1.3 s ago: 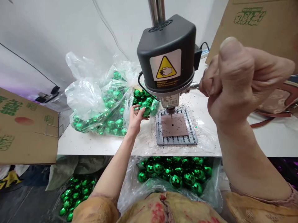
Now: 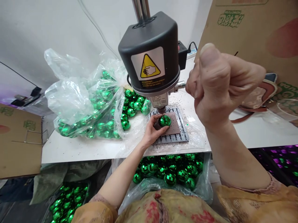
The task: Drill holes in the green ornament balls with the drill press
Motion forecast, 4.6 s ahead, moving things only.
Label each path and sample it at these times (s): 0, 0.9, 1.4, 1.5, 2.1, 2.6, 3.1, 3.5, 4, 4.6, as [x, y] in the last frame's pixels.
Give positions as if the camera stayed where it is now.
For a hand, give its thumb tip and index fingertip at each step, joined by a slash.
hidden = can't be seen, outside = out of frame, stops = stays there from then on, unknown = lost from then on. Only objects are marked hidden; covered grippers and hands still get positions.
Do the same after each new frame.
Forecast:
green faceted ornament ball: hidden hidden hidden hidden hidden hidden hidden [146, 113] [160, 118] [164, 122]
metal drill press feed lever: [184, 85] [185, 90] [185, 93] [186, 90] [183, 90] [179, 88] [181, 86] [181, 87] stops
left hand: [169, 127]/[162, 116] [168, 127]/[162, 117] [168, 127]/[162, 117] [168, 127]/[162, 117] [155, 184]/[158, 173] [134, 116]/[139, 111] [139, 113]/[139, 108] [140, 110]/[140, 108] [163, 121]/[157, 113] [169, 125]/[161, 116]
right hand: [206, 38]/[204, 95] [199, 98]/[205, 116] [190, 110]/[204, 124] [193, 96]/[200, 117] unknown

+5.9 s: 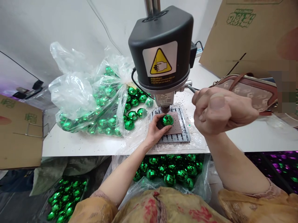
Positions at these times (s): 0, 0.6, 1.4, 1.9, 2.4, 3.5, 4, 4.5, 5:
green faceted ornament ball: hidden hidden hidden hidden [146, 104] [164, 118] [167, 121] stops
metal drill press feed lever: [193, 90] [193, 88] [189, 92] [191, 87] [193, 85] [202, 83] [199, 83] [194, 88] hidden
left hand: [172, 126]/[165, 115] [172, 125]/[165, 115] [149, 172]/[147, 159] [143, 113]/[146, 104] [148, 107]/[147, 101] [167, 122]/[163, 113] [172, 125]/[165, 114] stops
right hand: [209, 99]/[210, 118] [210, 73]/[209, 107] unknown

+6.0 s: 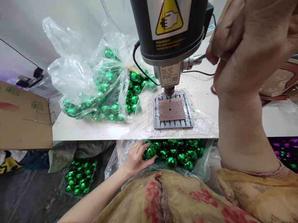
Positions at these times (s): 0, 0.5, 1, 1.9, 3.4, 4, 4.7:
green faceted ornament ball: hidden hidden [130, 96] [165, 104] [167, 104] [170, 106] [170, 106]
metal drill press feed lever: hidden hidden [202, 49] [210, 45] [209, 41] [211, 39] [205, 53]
left hand: [153, 154]/[151, 144] [128, 119]/[131, 113] [136, 98]/[131, 89] [167, 106]/[164, 98] [170, 105]/[165, 97] [176, 109]/[169, 99] [175, 110]/[169, 100]

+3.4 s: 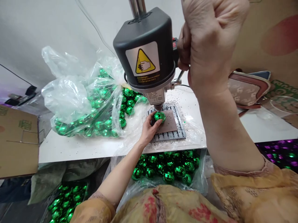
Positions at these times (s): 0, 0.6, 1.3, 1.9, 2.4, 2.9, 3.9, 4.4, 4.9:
green faceted ornament ball: hidden hidden hidden hidden hidden hidden [147, 119] [157, 119] [160, 119]
metal drill press feed lever: [181, 75] [182, 74] [178, 85] [181, 88] [175, 84] [178, 86] [176, 83] [181, 80] [182, 80]
left hand: [162, 118]/[158, 111] [168, 122]/[161, 113] [168, 123]/[162, 113] [167, 123]/[161, 113] [163, 123]/[155, 115] [169, 175]/[172, 164] [139, 114]/[145, 109] [160, 122]/[155, 112] [164, 122]/[159, 112]
right hand: outside/[188, 42] outside/[186, 43] [200, 75]/[202, 108] [191, 98]/[197, 116] unknown

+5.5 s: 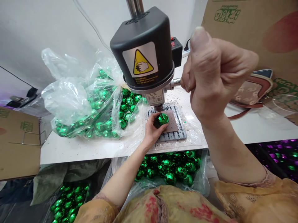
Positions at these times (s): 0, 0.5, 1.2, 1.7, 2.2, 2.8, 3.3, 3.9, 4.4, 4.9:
green faceted ornament ball: [163, 120] [163, 120] [163, 119] [162, 129] hidden hidden hidden hidden hidden hidden
green faceted ornament ball: hidden hidden hidden hidden hidden [128, 105] [155, 119] [160, 117] [161, 119] [162, 119]
metal drill press feed lever: [179, 82] [180, 86] [181, 88] [180, 86] [179, 85] [175, 81] [180, 81] [182, 81] [183, 80] [180, 82]
left hand: [168, 123]/[161, 113] [168, 123]/[160, 114] [168, 123]/[160, 115] [170, 135]/[161, 126] [188, 186]/[191, 169] [135, 105]/[129, 99] [155, 119]/[150, 116] [161, 119]/[156, 111] [164, 123]/[158, 114] [166, 124]/[160, 114]

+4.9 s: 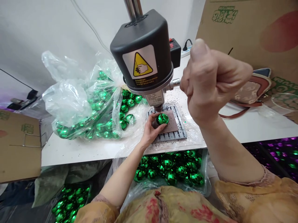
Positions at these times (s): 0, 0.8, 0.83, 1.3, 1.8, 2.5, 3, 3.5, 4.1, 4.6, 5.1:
green faceted ornament ball: [131, 120] [131, 120] [131, 120] [131, 120] [131, 120] [129, 119] [156, 127] [160, 121] [165, 121] [162, 121] [161, 120]
metal drill press feed lever: [179, 83] [180, 88] [180, 88] [177, 84] [185, 91] [176, 84] [179, 82] [185, 80] [182, 82] [179, 86] [179, 88]
left hand: [166, 124]/[160, 115] [167, 124]/[160, 115] [167, 124]/[160, 115] [165, 122]/[158, 115] [187, 167]/[190, 157] [132, 120]/[132, 112] [163, 129]/[156, 117] [162, 123]/[158, 113] [168, 124]/[162, 113] stops
right hand: [199, 43]/[192, 93] [191, 97]/[197, 114] [190, 97]/[197, 114] unknown

